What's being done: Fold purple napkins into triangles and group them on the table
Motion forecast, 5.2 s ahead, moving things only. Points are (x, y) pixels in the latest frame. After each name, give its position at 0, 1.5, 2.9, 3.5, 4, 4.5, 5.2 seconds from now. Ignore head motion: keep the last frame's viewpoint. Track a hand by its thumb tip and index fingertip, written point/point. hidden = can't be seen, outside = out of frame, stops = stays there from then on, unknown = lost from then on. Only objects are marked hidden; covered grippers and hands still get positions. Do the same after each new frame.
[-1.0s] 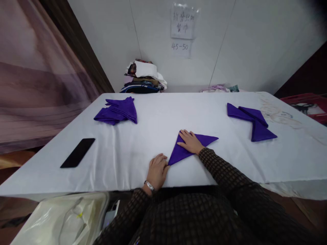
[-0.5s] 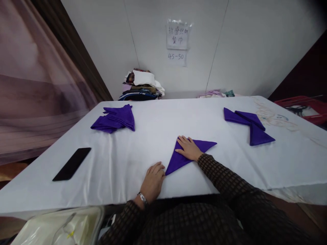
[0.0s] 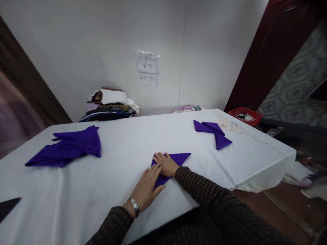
left hand: (163, 185)/(163, 168) (159, 166)/(159, 158) (157, 165)/(159, 159) (158, 166)/(160, 159) (158, 164)/(160, 160) (157, 164)/(160, 159) (152, 162)/(160, 159)
right hand: (154, 169)/(153, 158) (159, 165)/(155, 151) (178, 160)/(179, 151) (175, 168)/(174, 155) (162, 178)/(161, 164) (183, 167)/(183, 155) (162, 185)/(155, 182)

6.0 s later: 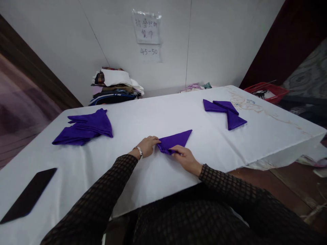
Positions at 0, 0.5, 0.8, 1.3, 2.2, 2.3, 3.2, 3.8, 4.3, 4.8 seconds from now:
left hand: (152, 147)/(162, 143) (161, 143)/(160, 148) (161, 143)/(160, 148) (161, 144)/(160, 148) (161, 144)/(159, 148) (161, 144)/(159, 148) (160, 142)/(160, 147) stops
right hand: (173, 153)/(168, 152) (183, 134)/(183, 132) (181, 131)/(181, 130) (180, 127)/(180, 124) (184, 126)/(184, 127) stops

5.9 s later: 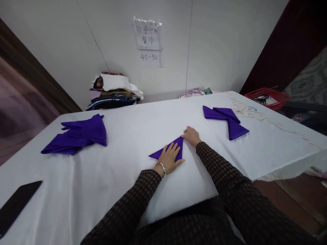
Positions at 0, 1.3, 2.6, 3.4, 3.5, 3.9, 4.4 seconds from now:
left hand: (184, 160)/(180, 148) (184, 161)/(181, 147) (151, 157)/(153, 156) (178, 156)/(171, 145) stops
right hand: (182, 135)/(184, 133) (171, 145)/(172, 138) (171, 148)/(172, 139) (173, 144)/(172, 137) (173, 144)/(172, 137) (175, 137)/(176, 131) (174, 155)/(174, 144)

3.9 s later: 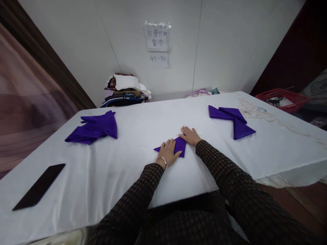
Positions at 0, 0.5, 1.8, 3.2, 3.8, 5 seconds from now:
right hand: (179, 133)/(180, 128) (177, 150)/(178, 139) (179, 142)/(181, 133) unknown

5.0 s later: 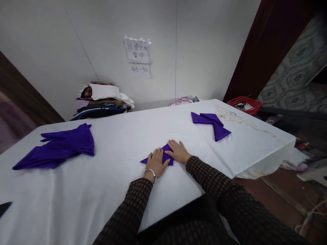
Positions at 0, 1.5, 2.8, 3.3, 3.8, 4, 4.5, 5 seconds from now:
purple napkin: (162, 156) (162, 156) (162, 157) (160, 166) (160, 167) (160, 167) (162, 166) (164, 166)
right hand: (165, 152)/(166, 142) (157, 154)/(158, 146) (159, 156)/(160, 147) (157, 170)/(154, 157) (157, 170)/(154, 157) (158, 167)/(155, 154) (166, 161)/(159, 146) (168, 151)/(168, 139)

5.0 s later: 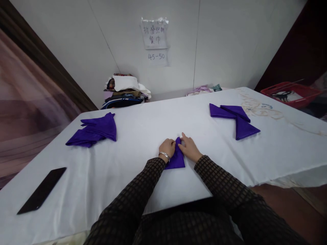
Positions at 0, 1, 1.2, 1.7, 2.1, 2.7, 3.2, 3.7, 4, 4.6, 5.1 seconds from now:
left hand: (175, 142)/(175, 143) (180, 139)/(178, 141) (179, 139)/(178, 142) (180, 138)/(180, 141) (178, 137)/(179, 141) (178, 137)/(179, 140) (177, 138)/(179, 141) (178, 140)/(180, 143) (177, 148)/(178, 143) (179, 159)/(180, 151) (179, 160)/(180, 150)
right hand: (180, 144)/(180, 132) (180, 145)/(179, 133) (179, 145)/(179, 133) (180, 145)/(179, 133) (180, 146)/(179, 133) (181, 138)/(180, 142) stops

